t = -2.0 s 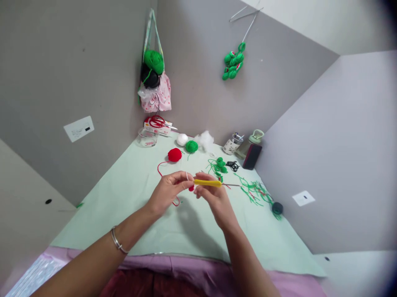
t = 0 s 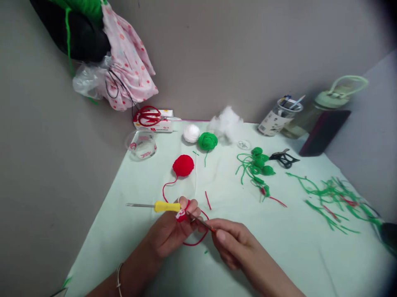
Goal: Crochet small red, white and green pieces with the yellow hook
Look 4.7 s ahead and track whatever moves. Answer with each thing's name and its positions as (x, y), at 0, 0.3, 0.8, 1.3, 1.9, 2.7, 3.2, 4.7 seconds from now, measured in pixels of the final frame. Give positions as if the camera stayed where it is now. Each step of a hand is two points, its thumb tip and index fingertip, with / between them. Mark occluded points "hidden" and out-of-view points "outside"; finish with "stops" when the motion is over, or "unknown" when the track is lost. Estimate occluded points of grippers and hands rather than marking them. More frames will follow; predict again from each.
yellow crochet hook: (167, 206) (167, 212) (162, 217) (166, 223) (169, 200) (169, 216) (172, 226) (195, 276)
small red and white crochet piece: (182, 214) (184, 217) (184, 219) (185, 223) (182, 210) (185, 216) (185, 215) (204, 278)
orange thread snips: (202, 222) (202, 223) (201, 226) (200, 227) (205, 217) (199, 221) (197, 221) (253, 226)
long red yarn strand: (200, 241) (199, 242) (198, 243) (196, 247) (198, 243) (197, 240) (193, 231) (238, 236)
left hand: (186, 208)/(179, 211) (186, 208)/(180, 212) (187, 208)/(179, 213) (189, 216)/(181, 219) (188, 203)/(182, 205) (186, 206)/(179, 213) (185, 204)/(177, 213) (213, 279)/(200, 262)
right hand: (212, 226)/(197, 231) (212, 226)/(196, 231) (211, 231)/(194, 231) (211, 231)/(198, 243) (219, 221)/(212, 241) (210, 223)/(200, 234) (205, 216)/(195, 226) (280, 218)/(272, 199)

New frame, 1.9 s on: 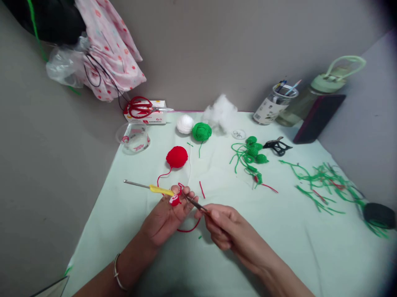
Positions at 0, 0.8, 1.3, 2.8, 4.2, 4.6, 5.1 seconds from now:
yellow crochet hook: (161, 191) (162, 205) (164, 215) (183, 257) (293, 237) (308, 246) (325, 240)
small red and white crochet piece: (175, 200) (177, 205) (178, 204) (191, 259) (244, 220) (249, 229) (247, 230)
orange thread snips: (197, 205) (193, 209) (191, 209) (244, 211) stops
long red yarn strand: (191, 229) (189, 224) (185, 214) (229, 222) (265, 208) stops
left hand: (180, 192)/(175, 194) (178, 195)/(172, 203) (178, 194)/(171, 202) (198, 259)/(188, 246) (251, 223)/(242, 190) (252, 228)/(240, 189) (250, 228)/(239, 190)
right hand: (209, 207)/(203, 226) (201, 210)/(193, 221) (197, 204)/(189, 214) (269, 203)/(262, 185) (255, 219)/(244, 210) (263, 225)/(250, 215) (291, 228)/(268, 223)

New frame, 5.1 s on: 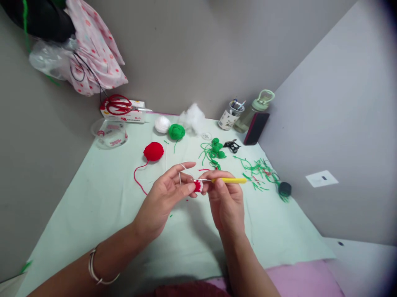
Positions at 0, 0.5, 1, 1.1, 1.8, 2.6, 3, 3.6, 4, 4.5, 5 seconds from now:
yellow crochet hook: (231, 181) (243, 189) (216, 226) (246, 195) (235, 189) (230, 177) (236, 185) (250, 193) (246, 205) (234, 208) (237, 182)
left hand: (198, 182)/(196, 166) (199, 183)/(195, 166) (200, 184)/(200, 169) (197, 181)/(198, 167) (198, 180)/(198, 166) (201, 189)/(205, 172) (203, 184)/(198, 167) (200, 181)/(199, 168) (201, 183)/(202, 171) stops
right hand: (217, 178)/(209, 179) (224, 185)/(214, 186) (206, 195)/(194, 191) (218, 187)/(208, 185) (216, 184)/(208, 184) (222, 176)/(214, 183) (219, 182)/(210, 183) (227, 187)/(216, 187) (218, 192)/(208, 188) (212, 191)/(204, 186) (227, 180)/(216, 182)

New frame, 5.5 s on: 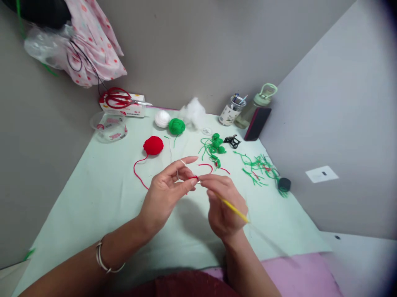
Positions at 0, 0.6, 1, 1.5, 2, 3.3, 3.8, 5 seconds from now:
yellow crochet hook: (233, 210) (233, 196) (241, 180) (239, 175) (213, 216) (247, 192) (242, 182) (234, 186)
small red and white crochet piece: (195, 179) (200, 183) (196, 180) (202, 189) (198, 180) (196, 181) (195, 179) (198, 181)
left hand: (199, 178)/(197, 159) (202, 179)/(201, 162) (199, 174)/(200, 161) (206, 187)/(208, 167) (201, 177)/(200, 160) stops
right hand: (207, 190)/(196, 184) (205, 184)/(197, 179) (221, 177)/(212, 176) (232, 174)/(220, 181) (207, 190)/(197, 183) (221, 184)/(210, 179) (222, 178)/(211, 177) (215, 178)/(207, 178)

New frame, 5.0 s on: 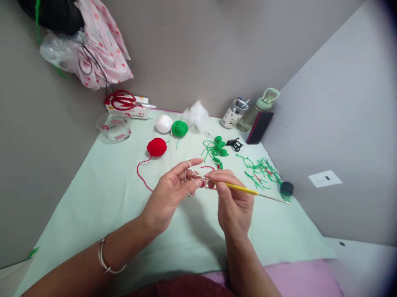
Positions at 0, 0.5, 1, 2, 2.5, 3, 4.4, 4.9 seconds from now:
yellow crochet hook: (239, 188) (244, 178) (242, 177) (233, 204) (243, 183) (226, 221) (250, 186) (243, 183)
right hand: (220, 181)/(212, 179) (231, 177)/(222, 180) (232, 175)/(221, 178) (213, 186)/(205, 182) (222, 178)/(214, 176) (211, 193)/(203, 185) (229, 183)/(218, 180) (229, 180)/(217, 180)

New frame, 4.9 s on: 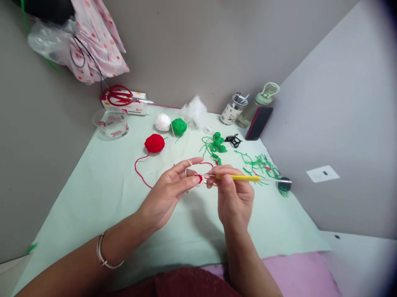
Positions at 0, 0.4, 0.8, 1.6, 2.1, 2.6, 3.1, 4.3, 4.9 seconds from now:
yellow crochet hook: (241, 177) (246, 179) (245, 179) (219, 210) (221, 203) (239, 178) (246, 189) (235, 181) (212, 207)
right hand: (226, 175)/(215, 175) (230, 175)/(219, 175) (229, 176)/(217, 174) (209, 186)/(202, 179) (207, 183)/(201, 177) (220, 174)/(212, 172) (226, 184)/(216, 178) (218, 175)/(209, 174) (204, 187)/(195, 179)

